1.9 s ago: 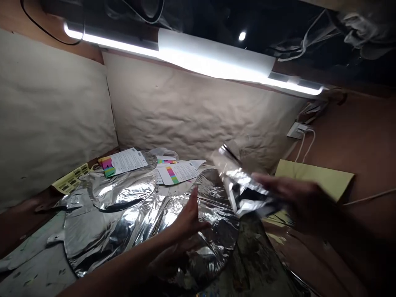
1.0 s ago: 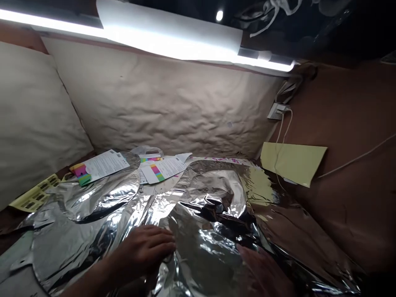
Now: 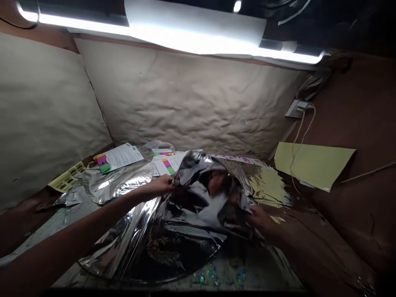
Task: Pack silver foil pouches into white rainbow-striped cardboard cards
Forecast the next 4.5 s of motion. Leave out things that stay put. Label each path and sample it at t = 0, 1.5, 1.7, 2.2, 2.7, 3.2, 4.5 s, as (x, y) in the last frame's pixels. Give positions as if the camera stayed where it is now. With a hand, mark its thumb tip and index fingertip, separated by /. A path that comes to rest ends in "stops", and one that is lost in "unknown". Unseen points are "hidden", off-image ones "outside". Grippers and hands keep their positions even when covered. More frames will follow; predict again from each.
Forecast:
silver foil pouch: (210, 196) (216, 199) (215, 195) (204, 188) (204, 212) (207, 209) (209, 213)
left hand: (179, 186)/(176, 192) (198, 209)/(198, 193) (193, 203)/(194, 184) (183, 167)/(185, 169) (182, 228)/(183, 232) (179, 217)/(187, 197) (194, 204)/(189, 208)
right hand: (237, 213)/(242, 224) (224, 173)/(228, 174) (219, 174)/(223, 174) (235, 178)/(232, 178) (223, 229)/(217, 230) (227, 223)/(228, 201) unknown

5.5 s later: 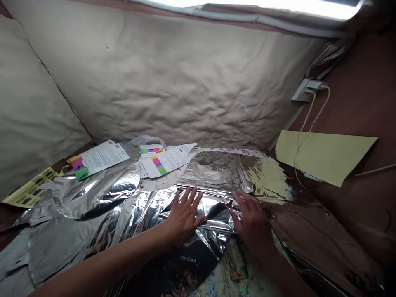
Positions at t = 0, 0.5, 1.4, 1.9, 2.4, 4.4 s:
silver foil pouch: (217, 210) (213, 207) (202, 234) (205, 230) (207, 228) (195, 225)
left hand: (206, 217)/(203, 195) (202, 212)/(200, 190) (183, 285)/(199, 267) (192, 245)/(192, 225) (188, 248)/(193, 226) unknown
right hand: (229, 209)/(228, 195) (222, 223)/(225, 201) (222, 290)/(207, 281) (214, 232)/(222, 210) (217, 235)/(224, 207) (206, 225)/(213, 203)

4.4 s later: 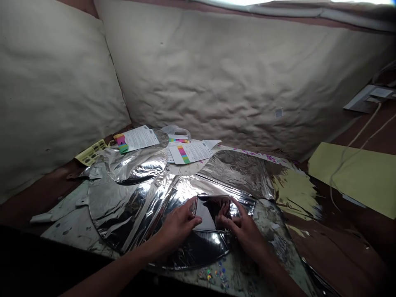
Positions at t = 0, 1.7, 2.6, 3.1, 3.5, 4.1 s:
silver foil pouch: (213, 213) hidden (247, 214) (241, 185) (246, 176) (238, 185)
white rainbow-striped cardboard card: (191, 153) (191, 153) (198, 169) (220, 201) (214, 187) (206, 177)

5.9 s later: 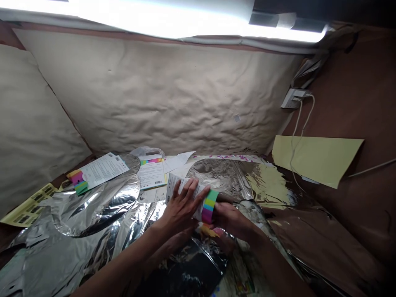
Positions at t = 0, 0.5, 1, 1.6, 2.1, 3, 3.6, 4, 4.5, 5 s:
white rainbow-striped cardboard card: (195, 200) (192, 204) (194, 232) (185, 255) (184, 265) (184, 266) (178, 259) (177, 256) (171, 250) (172, 248)
left hand: (201, 220)/(207, 187) (208, 229)/(205, 184) (202, 232)/(205, 212) (195, 235)/(192, 223) (195, 235)/(189, 225) (192, 231)/(188, 225) (188, 220)/(191, 206) (188, 218)/(192, 195) (183, 213)/(187, 191) (185, 215)/(185, 206)
right hand: (219, 200)/(206, 209) (213, 202)/(222, 182) (214, 210)/(219, 178) (200, 216)/(196, 202) (201, 223)/(194, 217) (199, 237)/(199, 229) (193, 224)/(192, 212) (196, 214)/(194, 211) (187, 210)/(182, 210) (192, 204)/(188, 202)

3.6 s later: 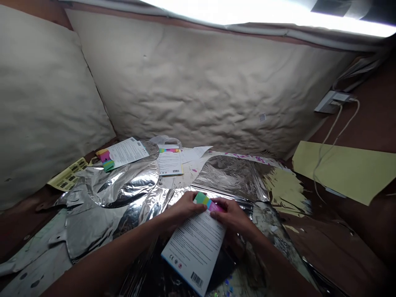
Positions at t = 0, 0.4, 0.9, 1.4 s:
white rainbow-striped cardboard card: (196, 243) (195, 240) (192, 233) (193, 231)
left hand: (207, 209)/(209, 197) (207, 208)/(211, 187) (205, 202)/(208, 182) (207, 204)/(205, 196)
right hand: (212, 214)/(209, 203) (216, 205)/(213, 203) (210, 200)/(204, 199) (215, 195)/(208, 193)

